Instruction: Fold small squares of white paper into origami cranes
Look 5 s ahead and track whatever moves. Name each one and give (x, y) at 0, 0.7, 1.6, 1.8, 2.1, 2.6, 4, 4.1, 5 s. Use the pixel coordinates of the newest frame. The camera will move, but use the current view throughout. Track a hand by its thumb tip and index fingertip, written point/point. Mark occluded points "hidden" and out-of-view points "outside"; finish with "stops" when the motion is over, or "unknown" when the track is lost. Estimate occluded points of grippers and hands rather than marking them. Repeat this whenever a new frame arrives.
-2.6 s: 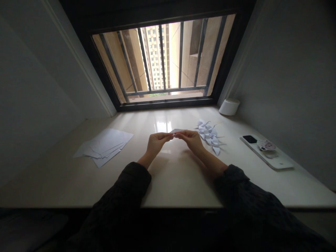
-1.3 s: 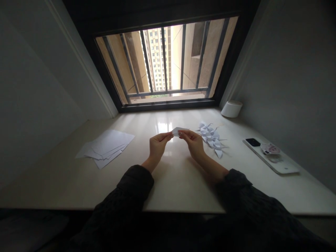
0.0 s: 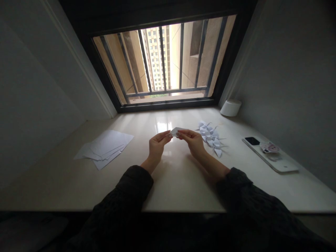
folded white origami paper: (175, 132) (174, 133) (177, 133) (176, 133) (176, 133) (178, 139) (174, 135) stops
left hand: (172, 136)/(169, 131) (173, 137)/(170, 132) (173, 137)/(171, 131) (172, 136)/(170, 131) (172, 135)/(171, 130) (177, 139)/(177, 139) (172, 136)/(171, 130) (173, 138)/(171, 130) (173, 137)/(173, 135)

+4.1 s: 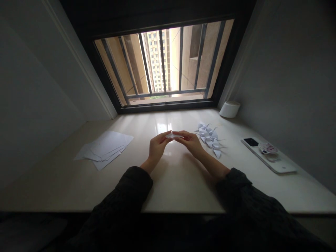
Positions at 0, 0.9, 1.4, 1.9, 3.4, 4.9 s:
right hand: (175, 139)/(173, 133) (175, 138)/(175, 136) (176, 138)/(176, 136) (177, 137)/(178, 136) (178, 137)/(179, 133) (178, 136)/(179, 129)

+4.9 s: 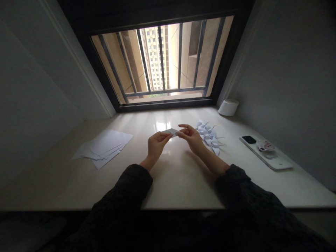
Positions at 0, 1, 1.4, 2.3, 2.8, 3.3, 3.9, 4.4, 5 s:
left hand: (172, 137)/(170, 136) (174, 137)/(160, 134) (170, 135)/(162, 131) (168, 133)/(159, 133) (171, 135)/(164, 124) (171, 136)/(172, 134) (172, 136)/(171, 134) (171, 136)/(170, 133) (169, 135)/(169, 132)
right hand: (177, 134)/(178, 126) (177, 135)/(179, 131) (175, 137)/(174, 132) (174, 136)/(172, 132) (177, 134)/(176, 131) stops

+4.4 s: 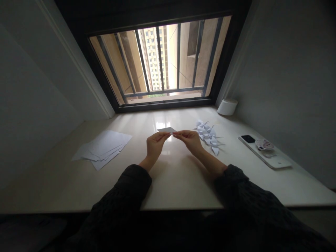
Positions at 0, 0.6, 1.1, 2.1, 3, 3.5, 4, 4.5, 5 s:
folded white origami paper: (167, 130) (167, 130) (167, 130) (168, 131) (168, 131) (168, 131) (170, 132) (165, 132) (171, 138)
left hand: (170, 136)/(169, 133) (168, 135)/(168, 133) (169, 134)/(168, 132) (170, 135)/(169, 133) (169, 135)/(168, 132) (168, 135)/(166, 134) (170, 135)/(167, 137) (164, 133)/(160, 134) (168, 137)/(167, 130)
right hand: (174, 136)/(174, 133) (174, 136)/(175, 133) (175, 134)/(176, 131) (175, 135)/(175, 132) (176, 133)/(174, 129) (175, 135)/(173, 130) (174, 136)/(175, 132) (171, 142)/(170, 133) (173, 139)/(172, 136)

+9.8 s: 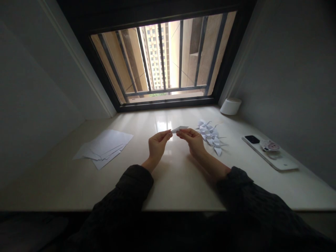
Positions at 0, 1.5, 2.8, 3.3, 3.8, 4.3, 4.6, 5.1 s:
folded white origami paper: (178, 130) (179, 131) (183, 134) (180, 137) (169, 131) (169, 132) stops
left hand: (171, 135)/(170, 130) (175, 137)/(175, 136) (180, 141)/(179, 142) (180, 142)/(179, 143) (172, 134)/(172, 135) (173, 135)/(172, 131) stops
right hand: (179, 133)/(181, 131) (178, 134)/(184, 131) (178, 132)/(176, 136) (177, 135)/(176, 130) (176, 135)/(174, 131) (176, 135)/(174, 134) stops

